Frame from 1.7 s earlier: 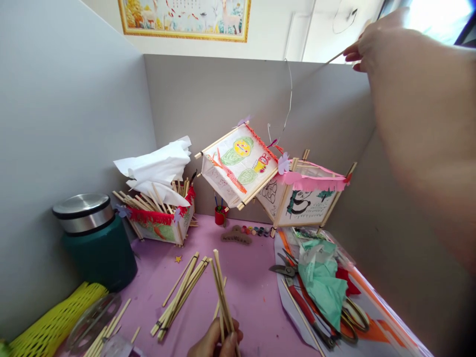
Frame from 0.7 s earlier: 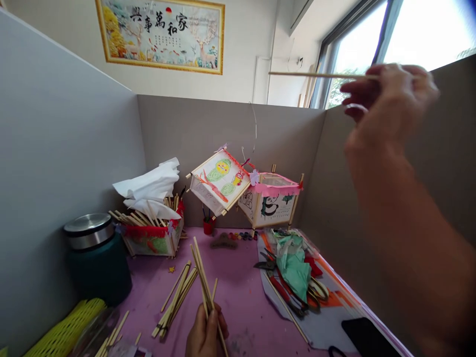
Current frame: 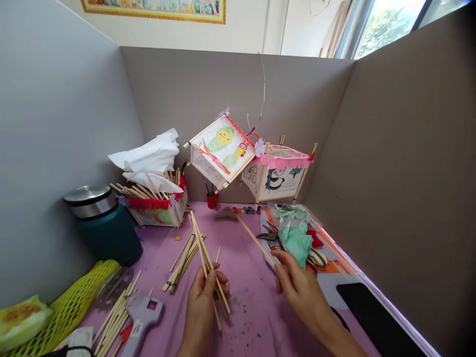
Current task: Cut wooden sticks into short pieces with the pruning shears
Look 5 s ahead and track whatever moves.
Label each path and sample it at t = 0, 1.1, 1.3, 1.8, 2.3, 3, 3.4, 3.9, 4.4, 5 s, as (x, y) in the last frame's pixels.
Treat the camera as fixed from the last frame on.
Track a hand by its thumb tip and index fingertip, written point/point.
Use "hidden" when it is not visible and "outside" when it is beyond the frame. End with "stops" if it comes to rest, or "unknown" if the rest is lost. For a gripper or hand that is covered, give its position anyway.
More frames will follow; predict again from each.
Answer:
bunch of long wooden sticks: (209, 266) (221, 268) (225, 269) (228, 278) (228, 278) (227, 276) (230, 275) (269, 253) (260, 246) (243, 272)
long wooden stick: (262, 248) (232, 258) (227, 264) (231, 273) (234, 273) hidden hidden hidden hidden hidden
long wooden stick: hidden hidden hidden hidden hidden hidden hidden (214, 271) (210, 283) (200, 284)
left hand: (217, 269)/(217, 266) (229, 274)/(233, 274) (231, 276)/(234, 275) (234, 277)/(236, 274) (234, 278)/(234, 277) (230, 275)/(232, 274) (235, 278)/(240, 279) (215, 273)/(216, 270) (205, 284)/(205, 290) (202, 268)/(200, 265)
right hand: (275, 270)/(268, 258) (236, 292)/(233, 301) (234, 298)/(231, 305) (232, 296)/(234, 314) (232, 295)/(234, 312) (230, 299)/(230, 312) (229, 313)/(230, 317) (245, 280)/(241, 282) (246, 279)/(250, 294) (266, 291)/(261, 292)

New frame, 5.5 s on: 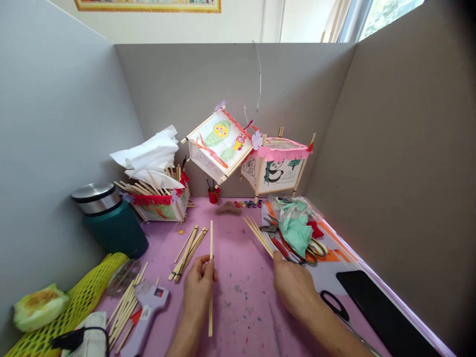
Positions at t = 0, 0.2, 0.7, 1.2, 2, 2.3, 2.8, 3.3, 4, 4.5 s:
bunch of long wooden sticks: (254, 256) (258, 254) (232, 253) (239, 248) (235, 259) (229, 256) (235, 256) (231, 273) (222, 275) (230, 288)
long wooden stick: (211, 278) (214, 277) (213, 264) (200, 262) (199, 269) stops
left hand: (213, 259)/(213, 259) (217, 259)/(216, 257) (215, 256)/(213, 258) (213, 257)/(210, 249) (235, 271)/(240, 269) (234, 269)/(235, 265) (236, 271)/(241, 268) (234, 268)/(235, 268) (228, 270)/(230, 269) (222, 267)/(226, 268)

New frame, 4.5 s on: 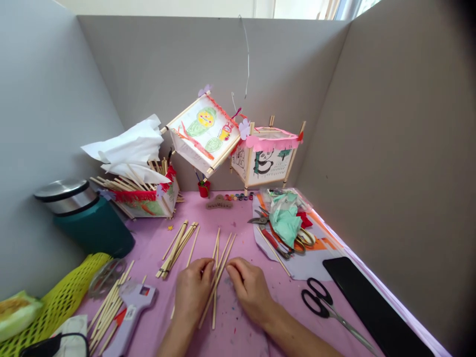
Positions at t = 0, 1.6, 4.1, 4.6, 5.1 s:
left hand: (211, 262)/(215, 263) outside unknown
right hand: (230, 268)/(226, 274) (232, 272)/(227, 272) (229, 277)/(227, 277) stops

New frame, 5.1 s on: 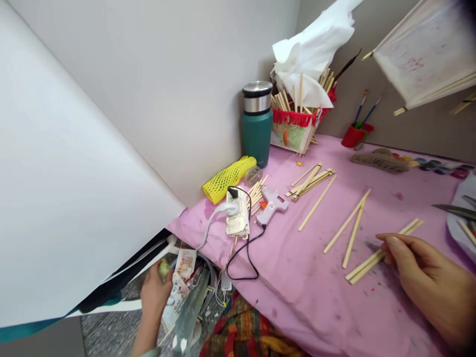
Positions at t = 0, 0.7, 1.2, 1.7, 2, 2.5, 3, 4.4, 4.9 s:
piece of green melon: (164, 269) hidden hidden (172, 245) (198, 209) (202, 206) (204, 204) (204, 204) hidden
right hand: (389, 244)/(379, 239) (377, 240)/(370, 238) (375, 238)/(366, 238) (378, 243)/(369, 242) (376, 244)/(367, 244) (374, 244)/(366, 245) (375, 242)/(365, 244) outside/(454, 247) (472, 302)/(436, 255)

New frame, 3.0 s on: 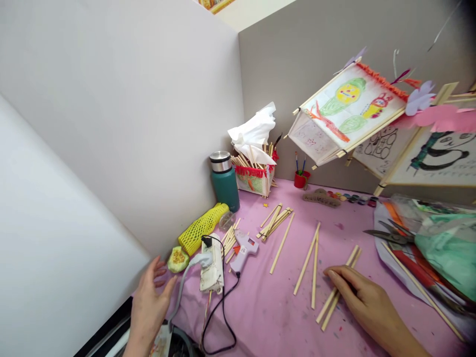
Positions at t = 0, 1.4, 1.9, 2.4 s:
left hand: (178, 272)/(160, 255) (367, 320)/(357, 279) unknown
right hand: (329, 274)/(326, 278) (382, 292)/(360, 269) (373, 316)/(346, 279) (431, 261)/(421, 263)

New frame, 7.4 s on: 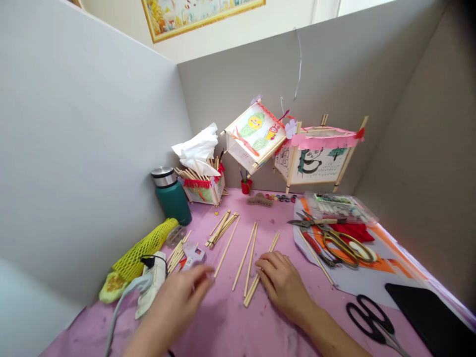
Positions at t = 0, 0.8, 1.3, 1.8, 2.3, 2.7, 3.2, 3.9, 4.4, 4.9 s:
short wooden stick: hidden hidden (273, 235) (280, 243) (288, 246) (290, 245) (283, 244) (282, 248) (282, 249) (278, 251)
long wooden stick: (261, 268) (261, 268) (261, 268) (261, 268) (261, 268) (264, 272) (272, 258) (272, 261) (273, 264) (269, 254)
right hand: (262, 270)/(256, 268) (284, 250)/(278, 250) (280, 246)/(273, 244) (277, 244)/(278, 254) (286, 242)/(292, 256) (289, 241)/(291, 249) (283, 241)/(282, 251) (279, 243)/(280, 251) (280, 243)/(281, 249) (275, 249)/(280, 257)

